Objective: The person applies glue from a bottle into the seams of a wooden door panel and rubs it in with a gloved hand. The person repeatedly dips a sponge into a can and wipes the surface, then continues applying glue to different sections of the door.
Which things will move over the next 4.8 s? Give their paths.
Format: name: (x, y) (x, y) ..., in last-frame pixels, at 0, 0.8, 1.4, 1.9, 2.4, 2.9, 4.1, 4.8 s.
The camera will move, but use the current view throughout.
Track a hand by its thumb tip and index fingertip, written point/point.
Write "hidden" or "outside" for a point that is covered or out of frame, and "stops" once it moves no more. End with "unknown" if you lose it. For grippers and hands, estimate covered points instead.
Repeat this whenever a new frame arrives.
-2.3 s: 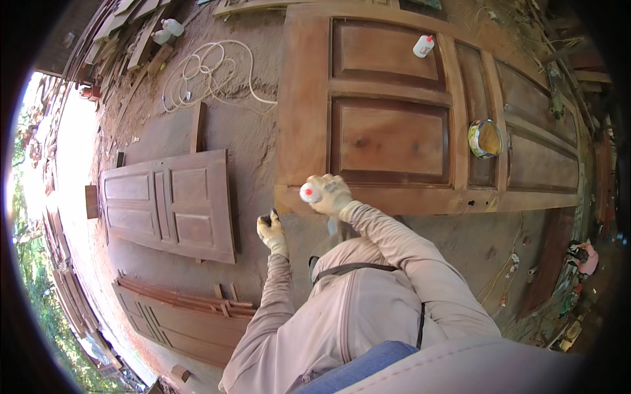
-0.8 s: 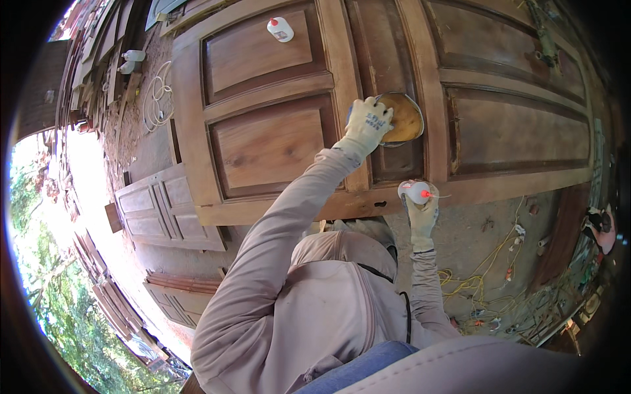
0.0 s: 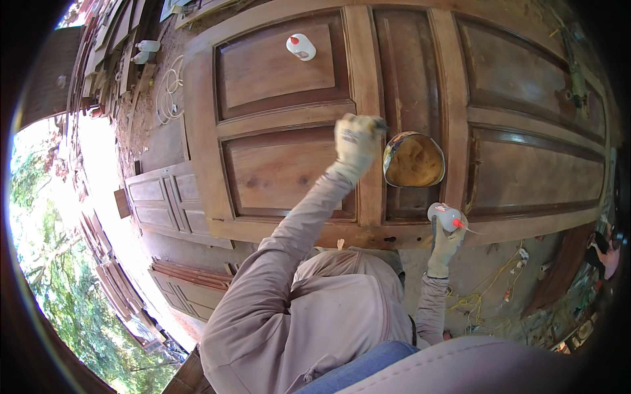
white glue bottle with red cap and thin nozzle: (448, 218) (441, 214) (469, 183) (466, 180) (464, 178) (463, 180) (463, 178) (461, 175)
left hand: (381, 128)/(381, 126) (368, 139)/(351, 108) (387, 137)/(375, 106) (369, 128)/(341, 102) (374, 127)/(359, 98) (371, 120)/(347, 95) (357, 130)/(335, 102) (395, 166)/(402, 156)
right hand: (436, 217)/(455, 210) (430, 214)/(448, 206) (461, 179)/(478, 180) (453, 171)/(467, 169) (454, 167)/(465, 168) (453, 169)/(464, 169) (451, 167)/(466, 169) (447, 163)/(464, 166)

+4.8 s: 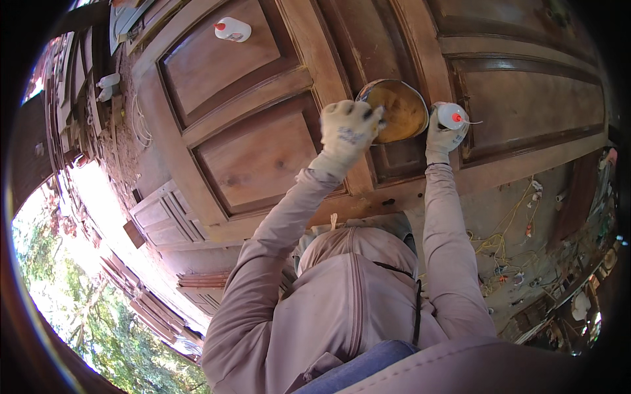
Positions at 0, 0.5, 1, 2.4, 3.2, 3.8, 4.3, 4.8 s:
left hand: (372, 123)/(377, 110) (358, 107)/(359, 105) (314, 93)/(296, 76) (338, 103)/(307, 78) (338, 106)/(308, 81) (334, 102)/(309, 81) (323, 94)/(293, 75) (341, 115)/(326, 92)

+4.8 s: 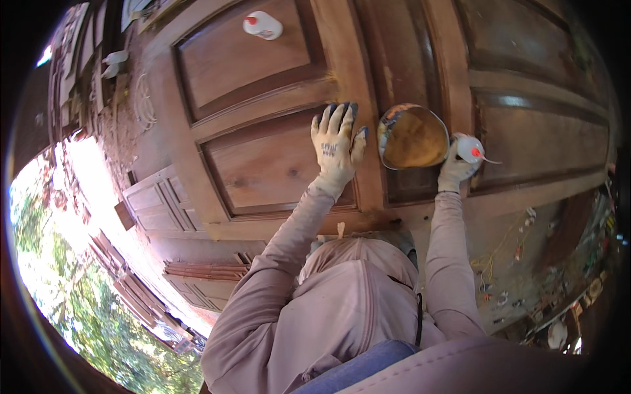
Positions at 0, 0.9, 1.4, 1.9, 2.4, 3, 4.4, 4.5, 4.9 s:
left hand: (363, 132)/(351, 107) (328, 83)/(321, 78) (349, 103)/(327, 79) (352, 99)/(330, 76) (343, 76)/(334, 48) (359, 128)/(358, 90) (319, 79)/(323, 70) stops
right hand: (452, 138)/(469, 139) (454, 139)/(471, 138) (455, 141)/(470, 140) (455, 139)/(470, 138) (459, 139)/(472, 138) (459, 139)/(473, 139) (462, 145)/(475, 141) stops

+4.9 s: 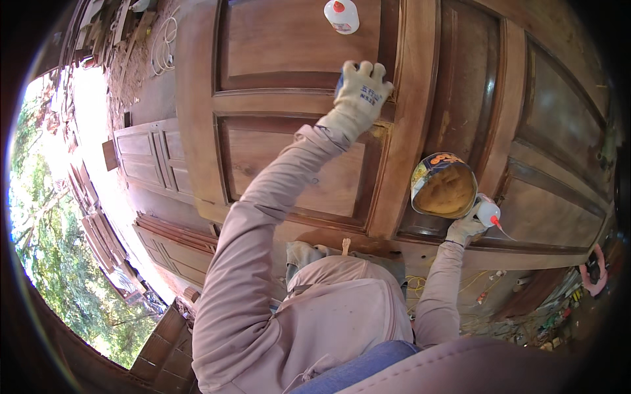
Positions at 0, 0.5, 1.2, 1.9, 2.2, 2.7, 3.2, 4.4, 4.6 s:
left hand: (373, 92)/(379, 87) (374, 98)/(383, 90) (355, 140)/(361, 110) (387, 176)/(397, 148) (427, 185)/(428, 178) (414, 169)/(415, 165) (378, 121)/(369, 103) (372, 141)/(353, 108) (396, 157)/(389, 130)

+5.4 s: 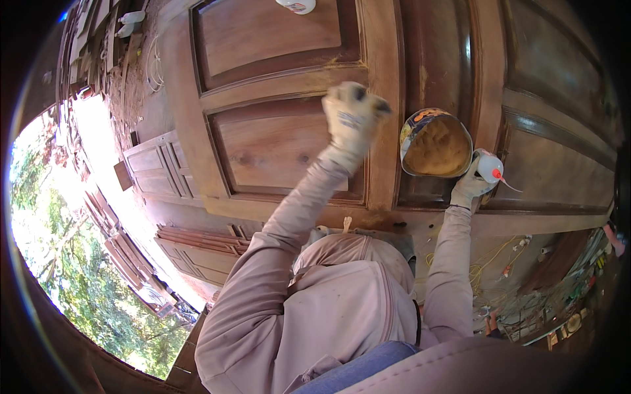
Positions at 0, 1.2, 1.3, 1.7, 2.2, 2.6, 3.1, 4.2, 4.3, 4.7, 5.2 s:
left hand: (384, 113)/(384, 110) (353, 91)/(339, 70) (355, 101)/(337, 76) (375, 121)/(361, 99) (374, 121)/(370, 97) (377, 120)/(360, 95) (369, 113)/(358, 97) (411, 159)/(413, 152) (409, 159)/(412, 152) (397, 130)/(399, 125) (369, 102)/(364, 93)

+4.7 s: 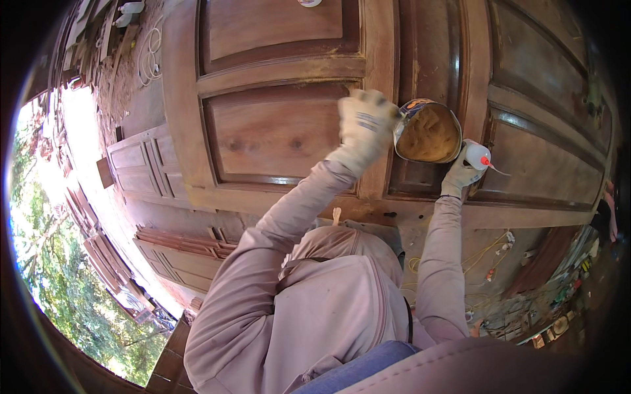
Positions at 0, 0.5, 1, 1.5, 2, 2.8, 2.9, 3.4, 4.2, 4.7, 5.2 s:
left hand: (388, 120)/(389, 116) (360, 95)/(356, 85) (370, 108)/(357, 88) (372, 118)/(364, 89) (365, 111)/(358, 91) (342, 100)/(349, 89) (330, 94)/(338, 82) (338, 96)/(345, 80) (359, 107)/(358, 88) (340, 77)/(314, 53) (352, 86)/(337, 57)

